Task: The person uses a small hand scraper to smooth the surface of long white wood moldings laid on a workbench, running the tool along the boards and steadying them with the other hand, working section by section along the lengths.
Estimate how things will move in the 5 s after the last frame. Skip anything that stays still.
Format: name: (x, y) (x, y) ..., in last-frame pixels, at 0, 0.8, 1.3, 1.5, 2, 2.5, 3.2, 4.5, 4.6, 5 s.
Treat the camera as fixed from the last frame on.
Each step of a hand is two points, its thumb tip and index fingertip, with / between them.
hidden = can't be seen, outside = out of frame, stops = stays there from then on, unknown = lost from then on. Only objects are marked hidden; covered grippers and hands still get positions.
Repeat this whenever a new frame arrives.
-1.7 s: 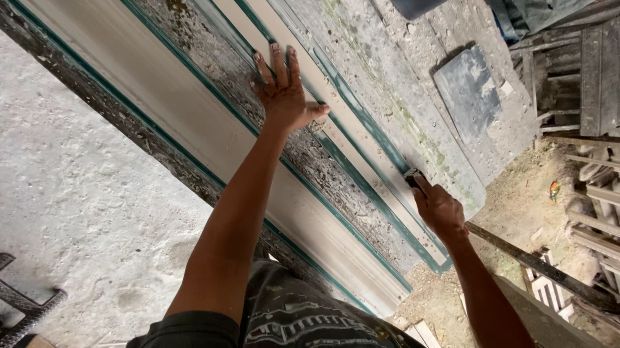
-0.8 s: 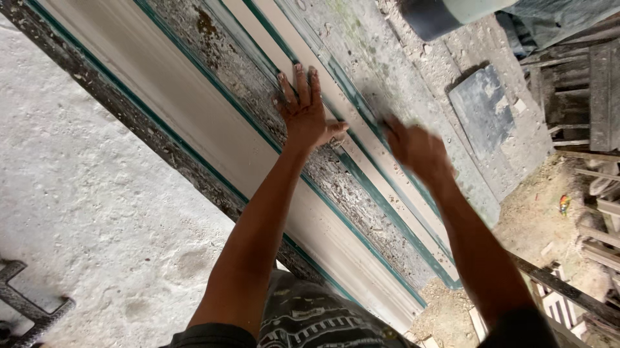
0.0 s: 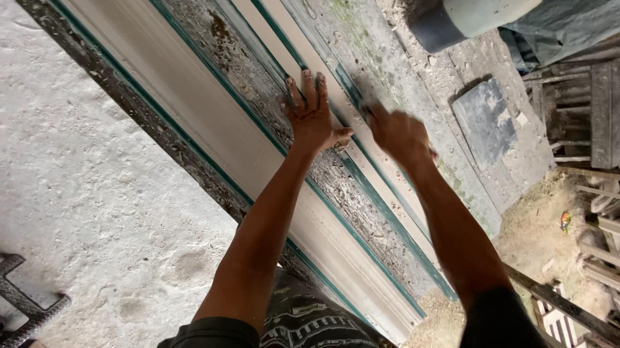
small black and red hand scraper: (373, 113) (350, 74) (454, 262) (499, 247) (448, 220) (455, 284) (451, 277) (433, 245) (438, 253) (436, 249)
left hand: (353, 132)/(317, 75) (353, 132)/(319, 76) (349, 131)/(313, 73) (341, 127)/(306, 68) (336, 126)/(303, 67) (338, 128)/(304, 73) (337, 206)/(298, 180) stops
right hand: (372, 119)/(372, 112) (351, 68)/(355, 84) (458, 260)/(455, 262) (497, 262)/(496, 249) (449, 227)/(444, 214) (453, 290)/(457, 274) (448, 285)/(448, 268) (431, 256)/(430, 238) stops

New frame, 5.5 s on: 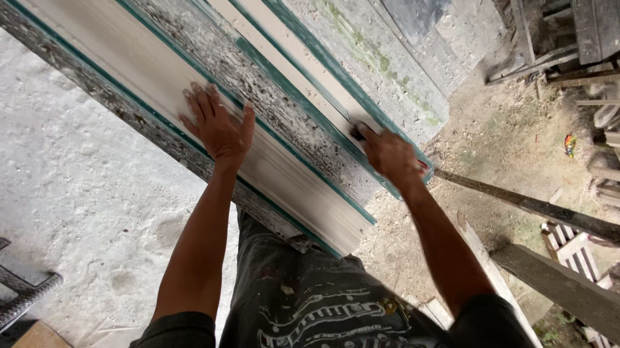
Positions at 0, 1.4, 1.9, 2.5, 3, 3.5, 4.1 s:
small black and red hand scraper: (362, 132) (348, 126) (384, 165) (425, 205) (410, 189) (408, 183) (377, 152)
right hand: (367, 146)/(363, 129) (351, 139)/(356, 124) (381, 169)/(384, 156) (421, 208)/(424, 195) (411, 199)/(412, 187) (411, 191)/(407, 180) (377, 164)/(379, 153)

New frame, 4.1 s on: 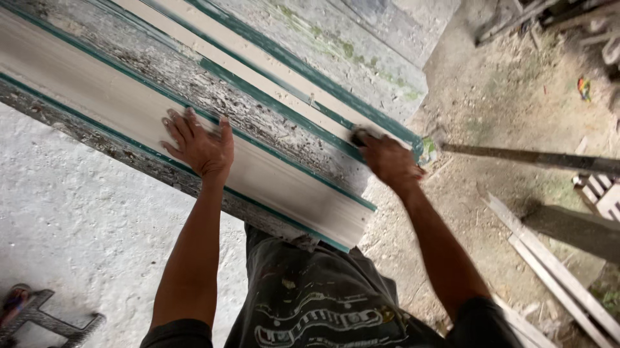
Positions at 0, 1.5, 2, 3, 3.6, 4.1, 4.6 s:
small black and red hand scraper: (362, 138) (333, 119) (329, 118) (326, 123) (296, 101) (316, 116) (282, 92)
left hand: (223, 118)/(188, 109) (229, 120)/(194, 112) (229, 120)/(194, 111) (239, 130)/(200, 112) (252, 156)/(218, 125) (244, 153)/(208, 124) (244, 150)/(207, 121)
right hand: (364, 150)/(366, 139) (332, 126)/(331, 111) (327, 125)/(327, 108) (324, 130)/(326, 113) (295, 111)/(295, 98) (314, 125)/(316, 108) (282, 103)/(278, 88)

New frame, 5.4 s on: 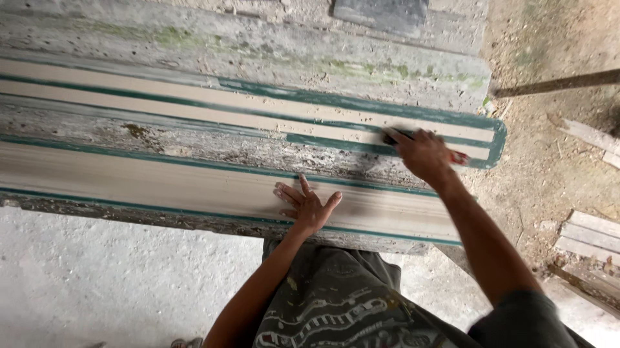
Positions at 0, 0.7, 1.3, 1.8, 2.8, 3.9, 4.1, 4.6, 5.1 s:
small black and red hand scraper: (394, 137) (396, 137) (367, 134) (383, 124) (358, 130) (323, 125) (273, 121) (280, 119) (349, 131)
left hand: (338, 195)/(297, 177) (340, 195)/(297, 177) (341, 195)/(299, 177) (345, 194)/(300, 176) (346, 193)/(305, 176) (237, 109)/(187, 88) (236, 110)/(190, 92) (237, 111)/(192, 94) (234, 111)/(198, 101)
right hand: (398, 146)/(388, 131) (390, 146)/(386, 135) (380, 145)/(371, 134) (382, 133)/(374, 124) (356, 139)/(348, 125) (326, 136)/(319, 122) (281, 128)/(271, 117) (287, 128)/(281, 117) (351, 138)/(342, 128)

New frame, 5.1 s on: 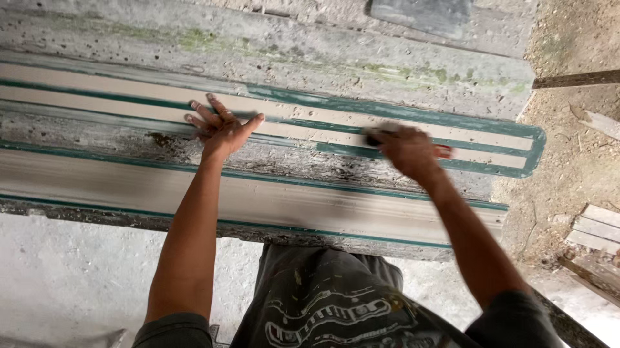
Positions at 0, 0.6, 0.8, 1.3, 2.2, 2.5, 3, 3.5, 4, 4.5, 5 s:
small black and red hand scraper: (380, 137) (325, 130) (298, 131) (380, 144) (500, 129) (526, 96) (552, 85) (381, 148) (308, 143) (283, 138) (274, 135)
left hand: (260, 116)/(219, 104) (259, 117)/(208, 100) (258, 117)/(208, 99) (257, 117)/(209, 99) (254, 125)/(206, 114) (251, 129)/(204, 102) (254, 117)/(205, 105) (258, 114)/(203, 96) (260, 112)/(213, 94) (260, 108)/(217, 89) (247, 102)/(215, 86)
right hand: (382, 145)/(372, 134) (327, 141)/(316, 128) (304, 141)/(299, 125) (384, 153)/(375, 145) (509, 131)/(517, 113) (539, 85)/(529, 85) (518, 101)/(530, 94) (389, 159)/(387, 141) (323, 158)/(308, 138) (296, 152)/(285, 136) (286, 150)/(273, 135)

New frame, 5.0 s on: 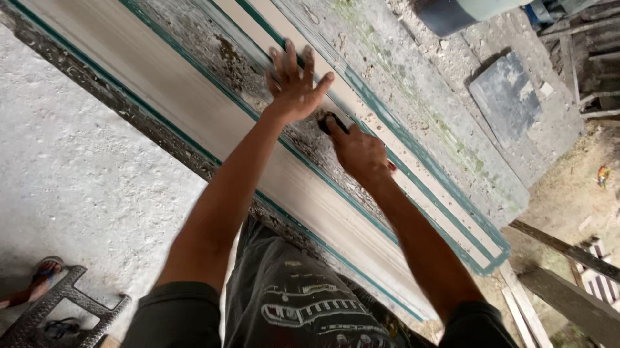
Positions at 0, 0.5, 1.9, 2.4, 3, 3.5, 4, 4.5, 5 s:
small black and red hand scraper: (332, 124) (317, 111) (381, 148) (376, 139) (376, 131) (362, 117) (353, 126) (341, 115) (311, 83)
left hand: (332, 79)/(307, 43) (311, 54)/(280, 16) (308, 67)/(281, 16) (306, 73)/(275, 18) (306, 73)/(277, 21) (307, 57)/(279, 19) (306, 57)/(276, 17) (300, 57)/(272, 16) (303, 51)/(277, 19)
right hand: (335, 144)/(331, 123) (324, 133)/(318, 109) (379, 161)/(381, 146) (373, 149)/(368, 133) (369, 140)/(365, 128) (357, 128)/(351, 110) (349, 136)/(349, 117) (344, 128)/(342, 114) (312, 103)/(310, 83)

